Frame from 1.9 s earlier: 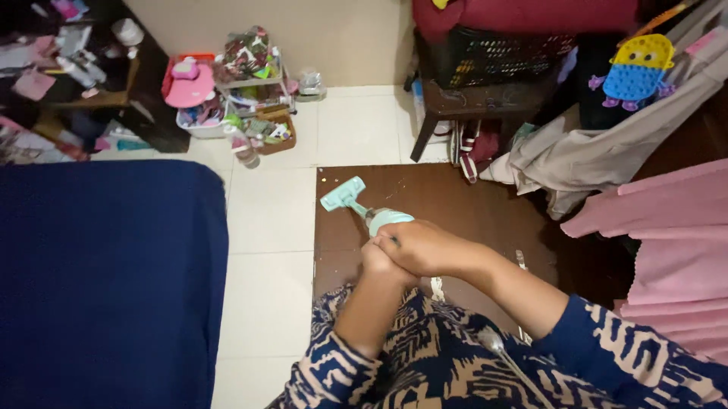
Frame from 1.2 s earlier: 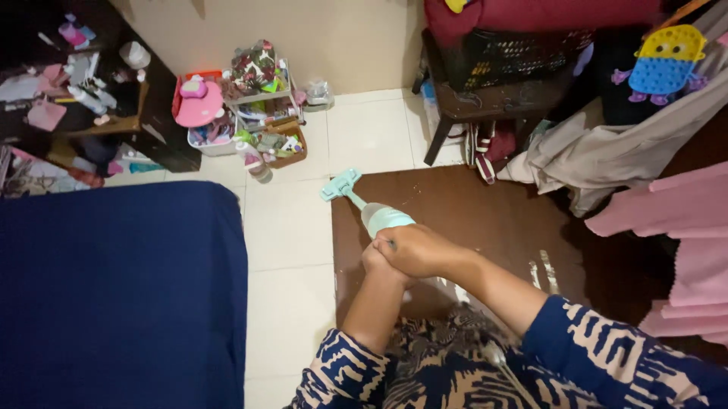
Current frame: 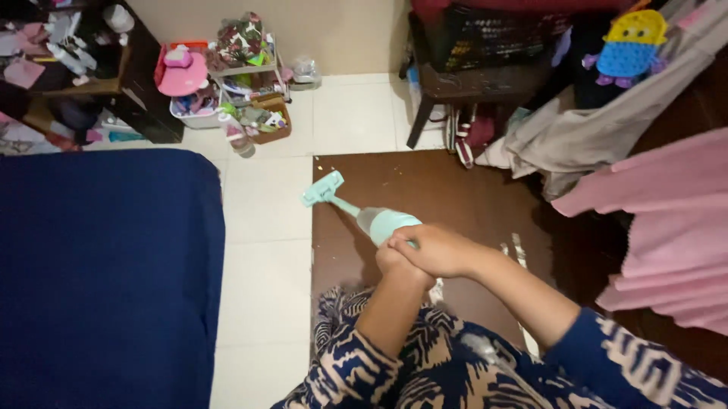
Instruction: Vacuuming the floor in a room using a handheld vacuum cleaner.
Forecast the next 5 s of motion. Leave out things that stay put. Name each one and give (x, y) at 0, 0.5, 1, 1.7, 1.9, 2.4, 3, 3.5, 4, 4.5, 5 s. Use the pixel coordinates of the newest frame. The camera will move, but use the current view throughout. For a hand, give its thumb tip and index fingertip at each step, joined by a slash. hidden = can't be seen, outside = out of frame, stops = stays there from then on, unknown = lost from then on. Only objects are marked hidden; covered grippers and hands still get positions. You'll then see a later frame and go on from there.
mint green stick vacuum cleaner: (377, 222) (386, 246) (323, 209) (399, 202) (451, 200) (439, 191) (338, 170) (374, 179) (496, 200) (454, 201) (362, 196)
left hand: (392, 236)/(408, 225) (393, 255)/(413, 242) (337, 230)/(353, 220) (410, 211)/(426, 201) (462, 202)/(481, 188) (453, 196)/(468, 183) (355, 190)/(371, 181) (388, 200)/(399, 191) (496, 203)/(503, 190) (449, 202)/(455, 189) (375, 206)/(381, 189)
right hand: (391, 240)/(388, 245) (393, 276)/(396, 281) (325, 230)/(328, 238) (429, 211)/(426, 218) (496, 195)/(495, 205) (478, 185)/(483, 196) (356, 177)/(359, 185) (405, 176)/(403, 184) (549, 193)/(538, 199) (502, 196)/(502, 203) (395, 197)/(395, 203)

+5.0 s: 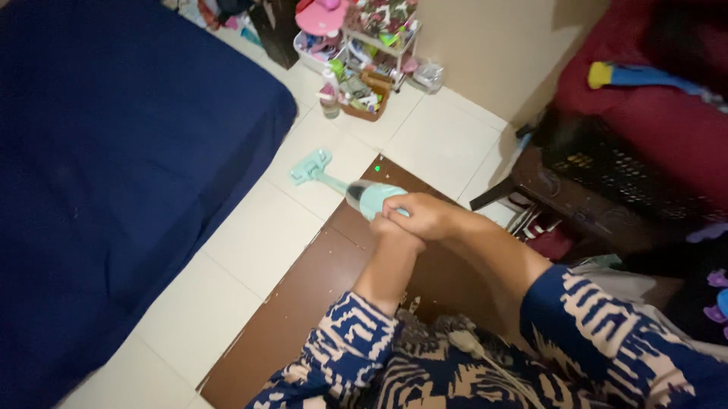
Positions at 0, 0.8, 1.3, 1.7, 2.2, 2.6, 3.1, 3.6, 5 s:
mint green stick vacuum cleaner: (367, 197) (458, 253) (527, 303) (429, 268) (325, 247) (318, 256) (421, 321) (501, 378) (246, 320)
left hand: (381, 212)/(398, 199) (466, 255)/(485, 241) (525, 268)/(538, 256) (439, 269)/(456, 254) (346, 254)/(357, 237) (336, 261)/(348, 245) (425, 315)/(435, 288) (489, 358)/(493, 337) (273, 323)/(277, 306)
right hand: (388, 217)/(388, 222) (501, 273)/(496, 276) (596, 323)/(588, 327) (475, 293)/(472, 296) (354, 268)/(356, 273) (334, 282)/(337, 285) (463, 345)/(458, 344) outside (261, 354)/(267, 352)

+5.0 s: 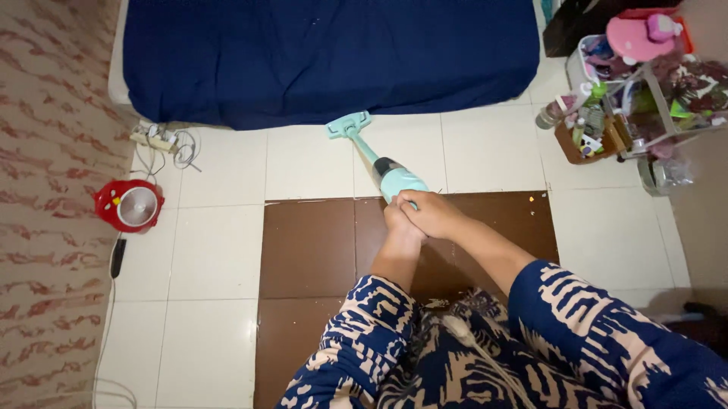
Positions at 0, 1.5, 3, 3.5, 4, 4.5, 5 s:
mint green stick vacuum cleaner: (392, 176) (370, 227) (345, 212) (346, 223) (297, 218) (247, 212) (228, 212)
left hand: (395, 198)/(408, 189) (385, 243)/(393, 232) (362, 219)/(365, 203) (361, 224)/(362, 210) (315, 223)/(321, 205) (273, 223)/(280, 207) (253, 226)/(268, 211)
right hand: (401, 205)/(400, 209) (396, 246)/(395, 251) (363, 220)/(367, 223) (363, 230)/(369, 233) (312, 221)/(319, 226) (262, 223)/(270, 227) (242, 226)/(252, 229)

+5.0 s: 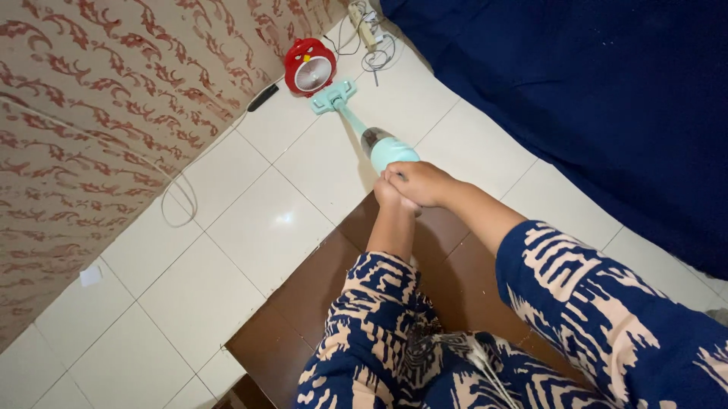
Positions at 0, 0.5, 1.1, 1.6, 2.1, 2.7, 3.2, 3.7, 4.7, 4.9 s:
mint green stick vacuum cleaner: (382, 148) (387, 188) (376, 260) (336, 253) (295, 215) (287, 212) (323, 259) (322, 304) (229, 214) (220, 215)
left hand: (382, 173)/(404, 174) (394, 211)/(410, 199) (387, 255)/(401, 242) (352, 259)/(365, 247) (312, 231)/(324, 218) (304, 230)/(314, 218) (339, 265)/(351, 248) (336, 304)/(346, 287) (256, 232)/(269, 220) (248, 235)/(259, 223)
right hand: (386, 176)/(386, 183) (404, 218)/(400, 224) (384, 288)/(395, 296) (343, 286)/(350, 289) (297, 240)/(303, 245) (286, 242)/(294, 245) (325, 291)/(333, 288) (316, 351)/(334, 347) (225, 243)/(238, 247) (210, 248)/(224, 252)

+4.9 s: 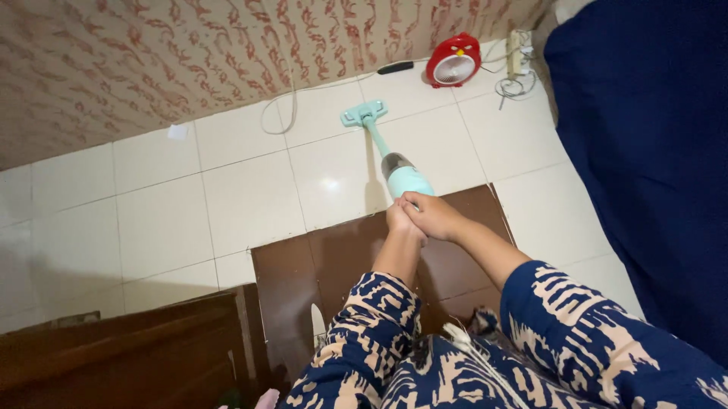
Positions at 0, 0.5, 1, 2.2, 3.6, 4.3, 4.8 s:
mint green stick vacuum cleaner: (400, 173) (391, 185) (384, 200) (276, 130) (289, 112) (325, 155) (375, 194)
left hand: (397, 199)/(411, 194) (383, 204)/(395, 195) (381, 216)/(394, 203) (294, 152)/(309, 149) (306, 136)/(318, 131) (345, 168)/(360, 163) (386, 206)/(401, 202)
right hand: (401, 203)/(402, 211) (390, 217)/(387, 221) (390, 229)/(392, 233) (271, 141)/(280, 153) (275, 119)/(286, 130) (328, 165)/(336, 178) (378, 214)/(388, 227)

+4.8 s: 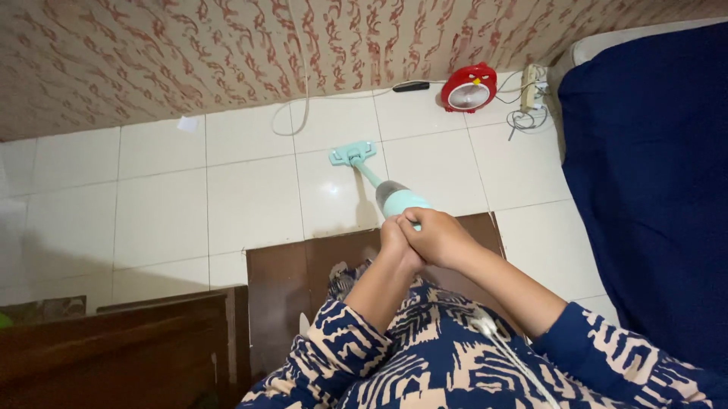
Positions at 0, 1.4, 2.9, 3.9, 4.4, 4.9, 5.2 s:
mint green stick vacuum cleaner: (395, 199) (366, 146) (421, 149) (460, 213) (461, 183) (459, 164) (451, 185)
left hand: (403, 212)/(418, 210) (376, 168)/(391, 166) (418, 173)/(431, 174) (460, 228)/(480, 226) (451, 207)/(466, 207) (448, 191)/(460, 191) (450, 211)/(461, 210)
right hand: (400, 219)/(407, 232) (369, 160)/(371, 171) (425, 168)/(424, 179) (473, 229)/(467, 242) (467, 209)/(463, 220) (466, 189)/(462, 199) (472, 212)/(469, 227)

